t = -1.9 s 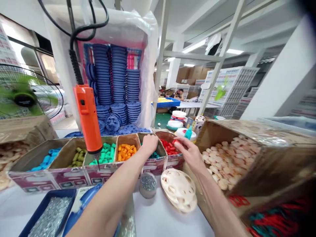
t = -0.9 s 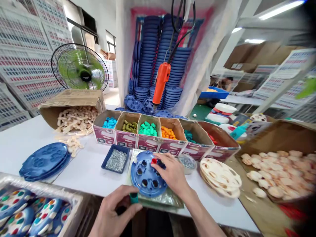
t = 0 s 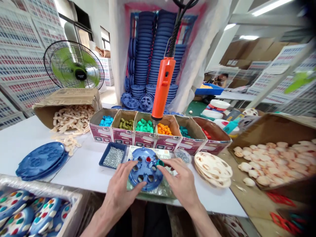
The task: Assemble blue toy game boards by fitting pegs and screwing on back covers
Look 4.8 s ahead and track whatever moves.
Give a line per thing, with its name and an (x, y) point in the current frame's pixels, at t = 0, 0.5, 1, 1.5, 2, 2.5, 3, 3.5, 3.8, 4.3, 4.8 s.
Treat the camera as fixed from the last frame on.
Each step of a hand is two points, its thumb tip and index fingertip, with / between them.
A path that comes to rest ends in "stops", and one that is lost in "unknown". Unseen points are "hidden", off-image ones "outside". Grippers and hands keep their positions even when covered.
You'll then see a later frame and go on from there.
orange peg: hidden hidden hidden hidden (172, 133) (154, 174) stops
mint green peg: hidden hidden hidden hidden hidden (137, 114) (130, 166) (138, 172) (141, 176) (141, 173) (141, 173)
left hand: (142, 182)/(139, 164) (140, 184)/(138, 174) (128, 160)/(129, 153) (147, 121)/(145, 120) unknown
right hand: (159, 167)/(160, 163) (156, 168)/(156, 165) (169, 149)/(166, 147) (157, 126)/(157, 128) (170, 134)/(170, 130) (157, 175)/(148, 169) (155, 176)/(149, 166) stops

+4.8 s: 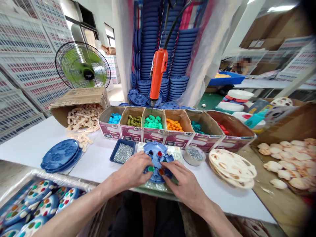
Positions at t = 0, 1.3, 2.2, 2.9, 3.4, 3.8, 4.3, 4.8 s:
olive green peg: hidden hidden (148, 148) (146, 158) (146, 159) stops
light blue peg: hidden hidden (120, 144) (135, 155) (150, 147) (151, 151) stops
left hand: (151, 173)/(155, 170) (120, 118)/(120, 115) (121, 145)/(122, 141) (140, 160)/(138, 154) (157, 151)/(154, 146) (155, 156)/(156, 150) (143, 150)/(146, 145) (100, 138)/(98, 136)
right hand: (165, 174)/(160, 164) (126, 116)/(128, 113) (147, 152)/(142, 149) (147, 160)/(143, 154) (174, 158)/(171, 153) (183, 159)/(179, 153) (182, 161)/(179, 155) (178, 168)/(175, 160)

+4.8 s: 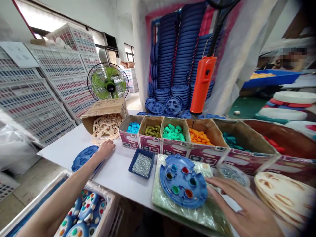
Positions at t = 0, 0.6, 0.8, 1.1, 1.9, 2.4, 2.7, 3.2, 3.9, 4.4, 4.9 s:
cream double-arch plastic piece: (108, 144) (159, 165) (181, 151) (175, 153) (176, 153) (180, 152) stops
small round cream plastic piece: hidden hidden hidden hidden hidden hidden hidden outside (174, 171) (165, 177) (166, 184)
small round cream plastic piece: hidden hidden hidden hidden hidden hidden hidden outside (218, 189) (201, 169) (196, 168)
left hand: (120, 145)/(119, 143) (158, 162)/(160, 160) (179, 193)/(180, 177) (183, 205)/(186, 198) (179, 203)/(185, 188) (179, 197)/(184, 180) (177, 195)/(183, 181) unknown
right hand: (212, 193)/(208, 182) (174, 177)/(166, 169) (190, 158)/(186, 155) (182, 155)/(176, 154) (185, 155)/(177, 155) (230, 165)/(220, 160) outside outside (228, 186)/(215, 180) (204, 171)/(197, 164) (199, 172)/(190, 165)

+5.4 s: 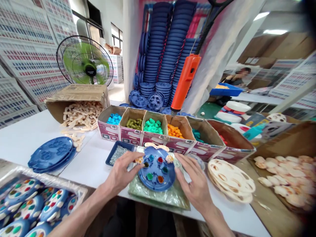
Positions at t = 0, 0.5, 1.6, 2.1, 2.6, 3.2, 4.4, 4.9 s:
small round cream plastic piece: (140, 159) (144, 152) stops
red plastic clip: hidden hidden hidden hidden outside (191, 208) (153, 176) (155, 177)
teal plastic clip: hidden hidden hidden hidden hidden (193, 198) (135, 180) (144, 183)
red plastic clip: hidden hidden hidden hidden hidden (179, 206) (127, 190) (134, 195)
left hand: (142, 165)/(145, 156) (147, 155)/(151, 149) unknown
right hand: (175, 170)/(172, 157) (170, 190)/(167, 186) (241, 205)/(230, 195) outside outside (199, 205)/(194, 193) (160, 172)/(160, 173) (156, 186)/(152, 174)

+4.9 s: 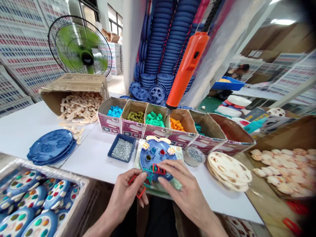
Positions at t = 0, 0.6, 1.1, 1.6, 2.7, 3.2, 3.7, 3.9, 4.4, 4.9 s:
teal plastic clip: (148, 175) (171, 162) (166, 157) (164, 156) (164, 156) (164, 156) (164, 156) hidden hidden hidden
red plastic clip: (137, 186) (130, 176) (136, 170) (144, 174) (151, 154) stops
round blue back cover: (51, 144) (51, 144) (51, 144) (51, 144) (51, 144) (38, 146) (135, 192) (159, 185) (166, 170) (162, 154)
left hand: (148, 173)/(148, 181) (147, 166)/(146, 173) (142, 168)/(144, 160) (148, 175)/(148, 160) (69, 164)/(71, 155) (45, 153)/(49, 153) (126, 190)/(132, 167) (141, 168)/(144, 159) (152, 160)/(155, 155) (144, 172)/(143, 158)
right hand: (160, 178)/(156, 167) (169, 171)/(172, 163) (164, 160)/(168, 153) (151, 179)/(146, 171) (157, 158)/(151, 153) (160, 172)/(153, 165) (149, 197)/(147, 179) (172, 183)/(172, 169) (164, 198)/(169, 162) (163, 176)/(162, 148)

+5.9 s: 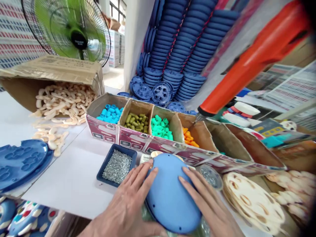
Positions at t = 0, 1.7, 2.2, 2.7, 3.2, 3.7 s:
round blue back cover: (171, 192) hidden hidden hidden (176, 196) (172, 196)

